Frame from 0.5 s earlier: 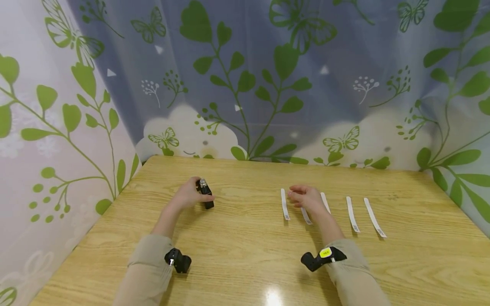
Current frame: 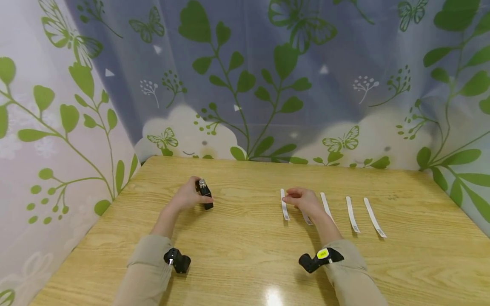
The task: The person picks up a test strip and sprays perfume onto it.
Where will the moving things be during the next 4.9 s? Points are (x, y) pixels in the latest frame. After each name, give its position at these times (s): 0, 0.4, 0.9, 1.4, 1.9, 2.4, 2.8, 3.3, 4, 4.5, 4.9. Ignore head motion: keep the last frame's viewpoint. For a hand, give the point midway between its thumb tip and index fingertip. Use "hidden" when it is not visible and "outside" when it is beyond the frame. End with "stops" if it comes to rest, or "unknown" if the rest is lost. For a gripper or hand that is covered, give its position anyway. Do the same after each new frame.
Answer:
black perfume bottle: (205, 195) (206, 194) (204, 195) (206, 195) (208, 195) (212, 192) (213, 192) (218, 188) (233, 188) (239, 187) (239, 185)
left hand: (209, 185) (209, 185) (209, 185) (211, 185) (212, 185) (217, 183) (218, 182) (224, 177) (238, 175) (242, 180) (243, 175)
right hand: (283, 192) (283, 193) (281, 197) (281, 200) (282, 202) (283, 196) (285, 191) stops

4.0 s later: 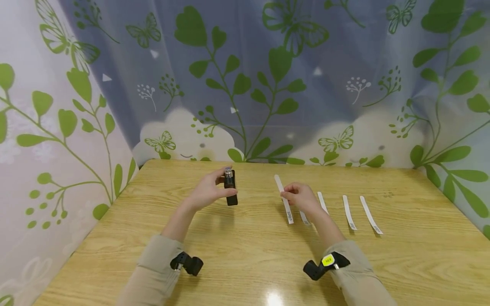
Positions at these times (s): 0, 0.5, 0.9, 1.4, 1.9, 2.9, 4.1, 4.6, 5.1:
black perfume bottle: (230, 187) (236, 187) (236, 185) (235, 186) (238, 190) (242, 192) stops
left hand: (235, 176) (240, 180) (241, 176) (241, 175) (246, 179) (251, 182) (254, 186) stops

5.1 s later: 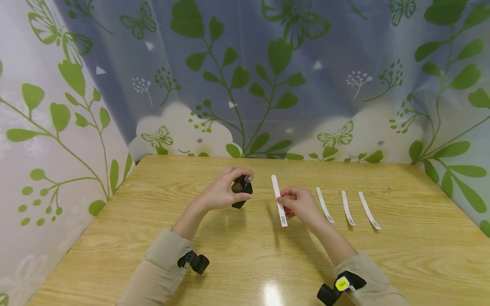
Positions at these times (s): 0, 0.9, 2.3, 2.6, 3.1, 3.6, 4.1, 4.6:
black perfume bottle: (242, 190) (240, 188) (241, 190) (239, 188) (236, 186) (227, 187) (222, 188) (218, 187)
white paper test strip: (279, 201) (279, 201) (280, 201) (280, 202) (280, 201) (272, 192) (260, 189) (250, 192)
left hand: (253, 184) (252, 179) (253, 183) (251, 181) (247, 178) (238, 178) (232, 179) (228, 177)
right hand: (276, 196) (277, 196) (277, 197) (277, 197) (277, 196) (269, 188) (260, 187) (251, 190)

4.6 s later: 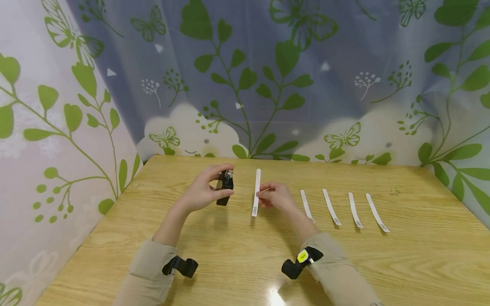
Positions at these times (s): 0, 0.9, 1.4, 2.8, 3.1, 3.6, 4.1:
white paper test strip: (256, 193) (249, 201) stops
right hand: (257, 190) (249, 199) (250, 199) (255, 190) (267, 182) (288, 174) (303, 179)

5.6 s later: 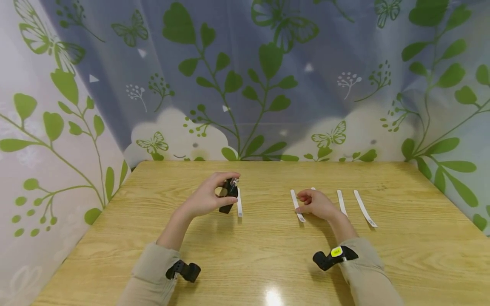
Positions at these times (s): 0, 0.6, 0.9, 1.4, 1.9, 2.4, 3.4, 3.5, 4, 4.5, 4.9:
white paper test strip: (296, 206) (297, 206) (296, 205) (296, 204) (296, 200) (297, 196) (277, 195) (276, 195) (274, 197) stops
right hand: (294, 200) (292, 202) (292, 203) (293, 200) (294, 196) (294, 191) (274, 190) (274, 190) (272, 192) stops

